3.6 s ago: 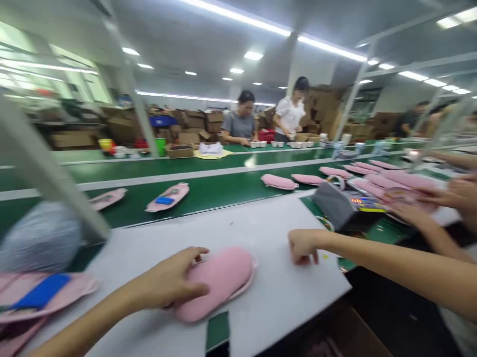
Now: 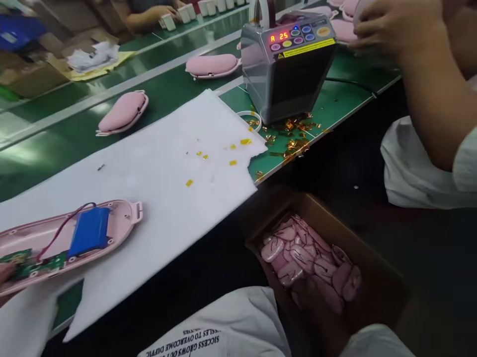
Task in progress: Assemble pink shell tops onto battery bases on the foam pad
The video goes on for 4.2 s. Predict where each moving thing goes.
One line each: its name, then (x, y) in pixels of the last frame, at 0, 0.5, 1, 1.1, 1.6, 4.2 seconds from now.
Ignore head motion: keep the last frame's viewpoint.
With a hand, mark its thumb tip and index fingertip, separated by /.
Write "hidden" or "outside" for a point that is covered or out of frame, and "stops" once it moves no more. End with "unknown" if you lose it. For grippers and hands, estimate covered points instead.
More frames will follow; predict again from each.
pink shell top: hidden hidden (261, 234) (191, 210) outside outside

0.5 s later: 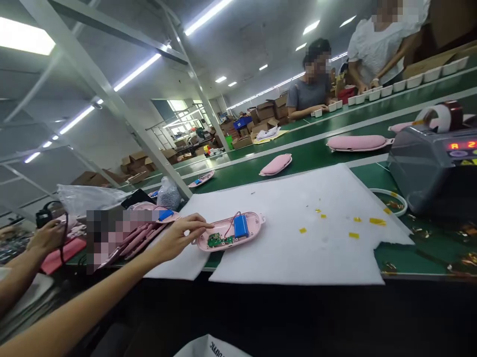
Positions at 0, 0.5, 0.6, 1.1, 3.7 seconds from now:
pink shell top: hidden (388, 320) (314, 243) (212, 210) (218, 209)
left hand: (206, 227)/(215, 227) (200, 209)/(202, 210) (197, 210)/(200, 212) (193, 213)/(194, 211) (206, 211)/(211, 209)

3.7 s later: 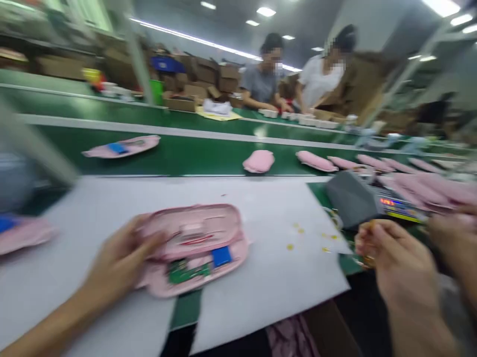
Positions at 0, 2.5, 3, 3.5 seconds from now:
pink shell top: (190, 230) hidden hidden (188, 214)
small yellow tape piece: (367, 227) hidden hidden (170, 223)
right hand: (367, 226)/(366, 228) (390, 209)/(372, 215) (274, 222)/(260, 222) (173, 239)/(181, 244)

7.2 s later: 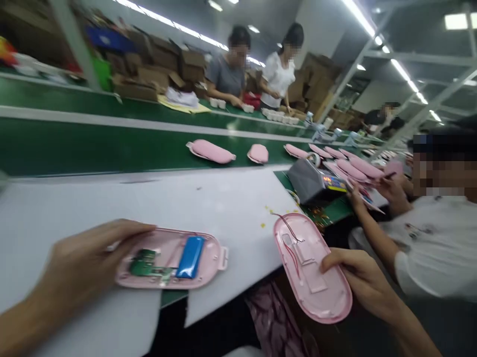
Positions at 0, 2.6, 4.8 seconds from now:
pink shell top: (312, 268) (167, 218) (145, 213)
left hand: (142, 239)/(146, 230) (140, 221)/(138, 213) (127, 216)/(134, 199)
right hand: (333, 264)/(324, 272) (311, 193)/(309, 197) (307, 191)/(304, 195)

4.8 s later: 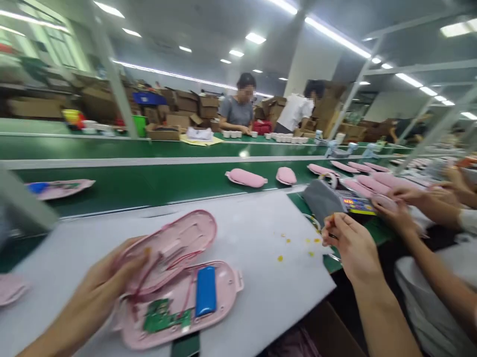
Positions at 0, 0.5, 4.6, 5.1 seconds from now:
pink shell top: (168, 251) (164, 262) (228, 187) (228, 187)
pink shell top: hidden hidden outside (304, 306)
pink base with blue battery: outside outside hidden (191, 289)
left hand: (152, 256)/(160, 236) (129, 274)/(145, 263) unknown
right hand: (334, 222)/(331, 224) (146, 297)/(147, 304) outside (315, 295)/(305, 280)

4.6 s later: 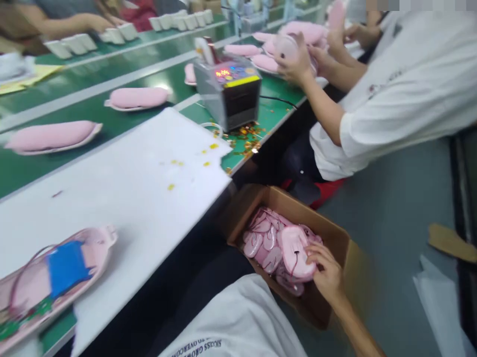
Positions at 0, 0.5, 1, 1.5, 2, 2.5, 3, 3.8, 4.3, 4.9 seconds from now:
pink shell top: (297, 252) (114, 267) (1, 267) outside outside outside outside outside outside outside
right hand: (312, 261)/(308, 266) (120, 248)/(104, 239) (46, 288)/outside outside outside outside outside (212, 111)/(220, 131) (174, 125)/(186, 134) outside

